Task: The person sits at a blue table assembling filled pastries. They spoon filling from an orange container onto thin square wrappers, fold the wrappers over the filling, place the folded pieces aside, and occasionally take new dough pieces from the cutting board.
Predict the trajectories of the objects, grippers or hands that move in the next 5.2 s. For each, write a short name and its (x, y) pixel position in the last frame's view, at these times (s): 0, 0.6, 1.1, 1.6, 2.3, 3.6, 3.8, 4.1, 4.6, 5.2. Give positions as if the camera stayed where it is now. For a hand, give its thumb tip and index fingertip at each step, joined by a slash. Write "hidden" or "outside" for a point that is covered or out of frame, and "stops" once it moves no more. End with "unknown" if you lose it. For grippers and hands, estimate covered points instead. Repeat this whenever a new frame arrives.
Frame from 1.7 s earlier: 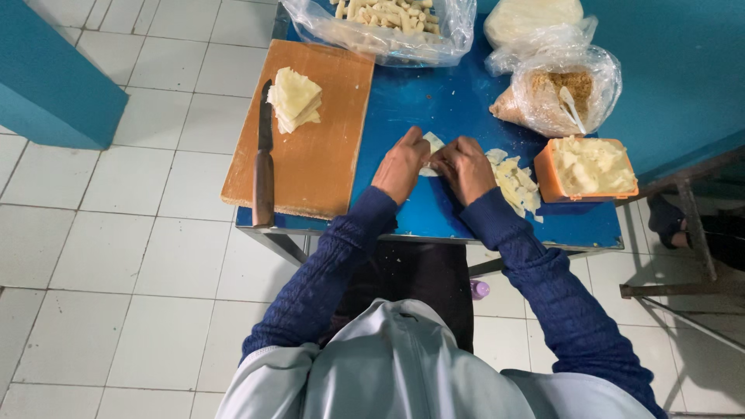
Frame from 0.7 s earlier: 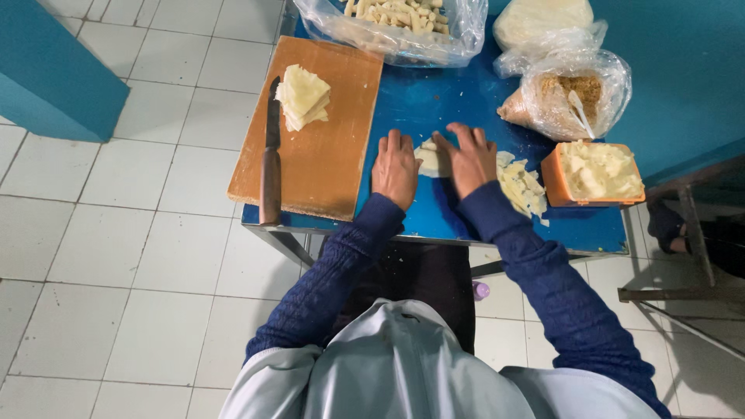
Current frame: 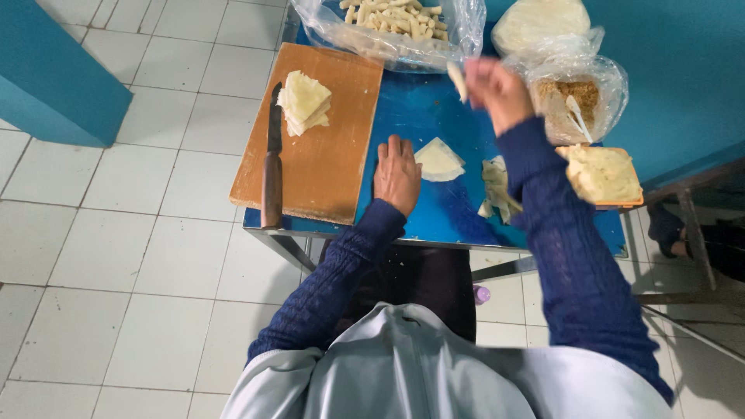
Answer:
thin pastry wrapper: (439, 162) (439, 162) (439, 162) (439, 162) (439, 162) (438, 165) (442, 167) (432, 204) stops
torn wrapper scrap: hidden hidden (533, 192) (526, 188) (498, 176) (439, 173) (441, 175) (435, 212) stops
left hand: (418, 167)/(407, 153) (422, 162)/(414, 157) (420, 164)/(414, 144) (523, 197)/(533, 185) (444, 183)/(457, 172) (419, 167)/(409, 160) (424, 164)/(414, 162) (413, 198)/(403, 185) (412, 204)/(401, 187) (419, 207)/(419, 195)
right hand: (466, 75)/(462, 58) (503, 207)/(509, 202) (541, 189)/(542, 189) (533, 196)/(534, 178) (512, 181)/(520, 142) (457, 171)/(470, 145) (460, 171)/(474, 144) (456, 210)/(467, 177) (583, 121)/(586, 124) (600, 126)/(596, 127)

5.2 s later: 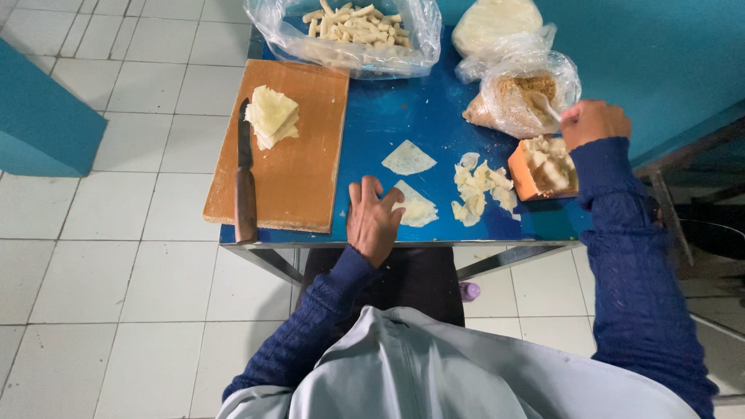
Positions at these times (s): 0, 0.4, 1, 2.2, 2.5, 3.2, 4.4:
white plastic spoon: (549, 109) (554, 116) (559, 119) (422, 206) (535, 150) (539, 98) (539, 98)
left hand: (399, 210)/(397, 198) (394, 205)/(392, 199) (387, 209)/(374, 198) (385, 209)/(378, 200) (392, 207)/(385, 200) (406, 211)/(396, 195) (412, 227)/(408, 200)
right hand: (566, 117)/(562, 118) (570, 121)/(567, 118) (579, 124)/(573, 124) (451, 209)/(444, 204) (545, 154)/(542, 156) (437, 206)/(438, 201) (425, 213)/(421, 203)

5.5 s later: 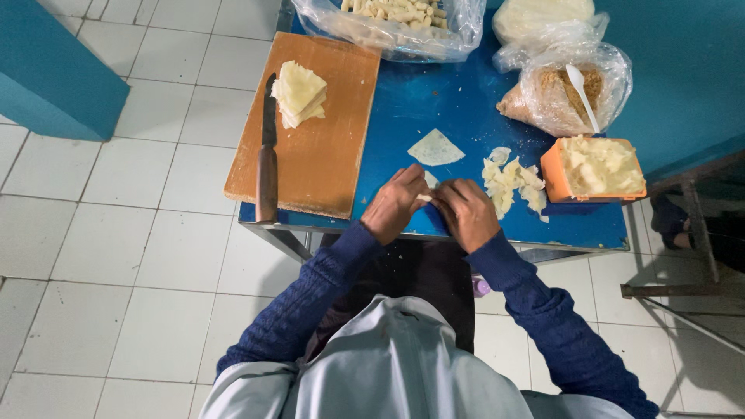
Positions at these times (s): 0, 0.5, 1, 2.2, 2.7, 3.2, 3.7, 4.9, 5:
thin pastry wrapper: (427, 191) (429, 187) (429, 186) (427, 179) (420, 169) (440, 172) hidden hidden hidden
thin pastry wrapper: (435, 149) (435, 149) (435, 149) (435, 149) (435, 149) (435, 149) (435, 149) (454, 143) (460, 156)
left hand: (424, 204)/(424, 192) (424, 196)/(422, 187) (421, 188)/(418, 187) (420, 178)/(419, 174) (404, 149)/(408, 143) (435, 169)/(444, 164) (420, 145)/(405, 125) (448, 137)/(440, 127) (454, 141)/(445, 132)
right hand: (436, 199)/(436, 192) (432, 193)/(437, 188) (431, 196)/(433, 178) (445, 186)/(438, 172) (441, 177)/(429, 161) (454, 177)/(450, 167) (493, 42)/(489, 16) (611, 94)/(601, 96) (602, 92)/(591, 96)

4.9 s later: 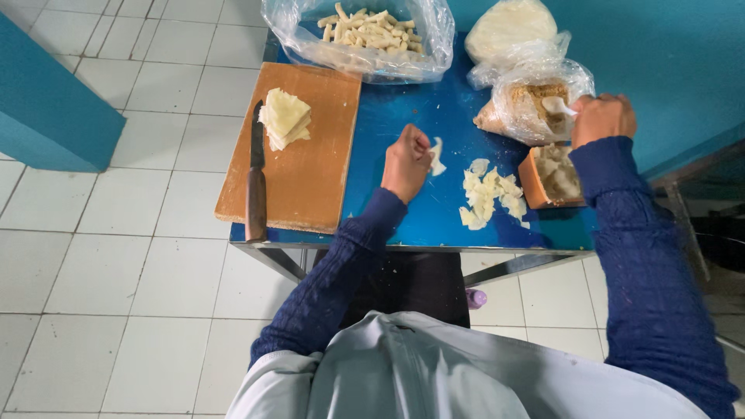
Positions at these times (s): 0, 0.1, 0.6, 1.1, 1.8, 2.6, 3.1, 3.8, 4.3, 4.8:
white plastic spoon: (561, 107) (559, 113) (571, 111) (432, 204) (470, 163) (549, 111) stops
thin pastry wrapper: (436, 157) (443, 169) (410, 209) (410, 209) (410, 209) (414, 208) (409, 209) (411, 205) (408, 201) (405, 198)
left hand: (432, 152)/(425, 143) (438, 156)/(429, 148) (384, 207)/(378, 192) (386, 208)/(381, 191) (396, 206)/(395, 190) (401, 207)/(401, 188) (412, 227)/(409, 204) (407, 202)/(408, 200) stops
right hand: (583, 105)/(575, 107) (574, 103)/(565, 108) (587, 117)/(584, 112) (457, 208)/(450, 200) (510, 188)/(502, 180) (437, 210)/(441, 206) (427, 219)/(425, 209) (420, 208)/(419, 202) (415, 211)/(416, 205) (419, 207)/(416, 198)

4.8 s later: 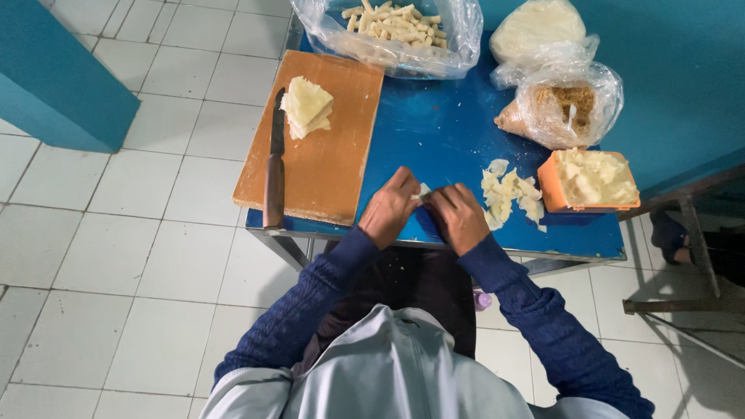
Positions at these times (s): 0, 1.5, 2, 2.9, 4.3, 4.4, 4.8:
stack of pastry wrappers: (307, 106) (307, 106) (300, 107) (366, 65) (328, 123) stops
thin stack of pastry wrappers: hidden hidden hidden (339, 164) (400, 199) (400, 199) (406, 208)
left hand: (418, 200)/(416, 196) (353, 177)/(350, 171) (334, 182)/(312, 149) (331, 175)/(332, 173) (392, 201)/(387, 199) (391, 203)/(389, 200) (398, 206)/(396, 205)

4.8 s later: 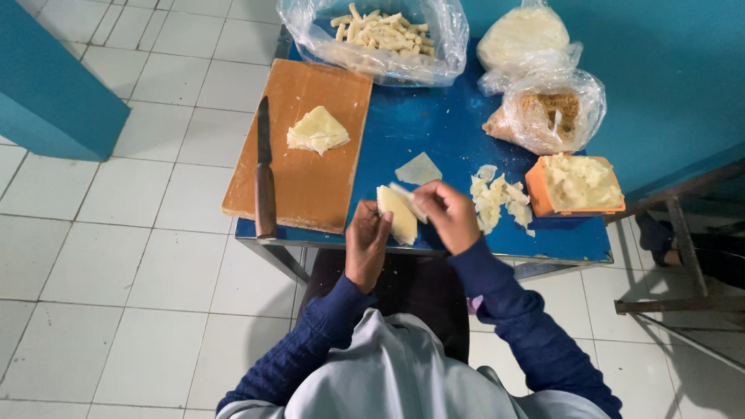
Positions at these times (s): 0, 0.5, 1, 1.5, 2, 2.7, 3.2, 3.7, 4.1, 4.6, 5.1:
thin stack of pastry wrappers: (397, 214) (327, 180) (322, 188) stops
thin pastry wrapper: (407, 200) (419, 198) (422, 208) stops
torn wrapper scrap: hidden hidden hidden (494, 208) (505, 207) (561, 183) (457, 206) (424, 207) (425, 212) stops
left hand: (389, 212)/(387, 211) (327, 188)/(312, 162) (417, 226)/(421, 204) (420, 237)/(426, 211) (493, 221)/(493, 206) (518, 201)/(529, 190) (452, 196)/(453, 184) (426, 203)/(422, 193) (419, 239)/(430, 214) (426, 254)/(432, 218) (425, 253)/(428, 220)
right hand: (419, 198)/(418, 197) (440, 198)/(437, 194) (570, 200)/(544, 180) (489, 219)/(492, 217) (525, 198)/(518, 203) (599, 176)/(584, 176) (469, 219)/(468, 188) (429, 221)/(439, 196) (427, 227)/(440, 205) (505, 193)/(501, 183) (543, 210)/(554, 203)

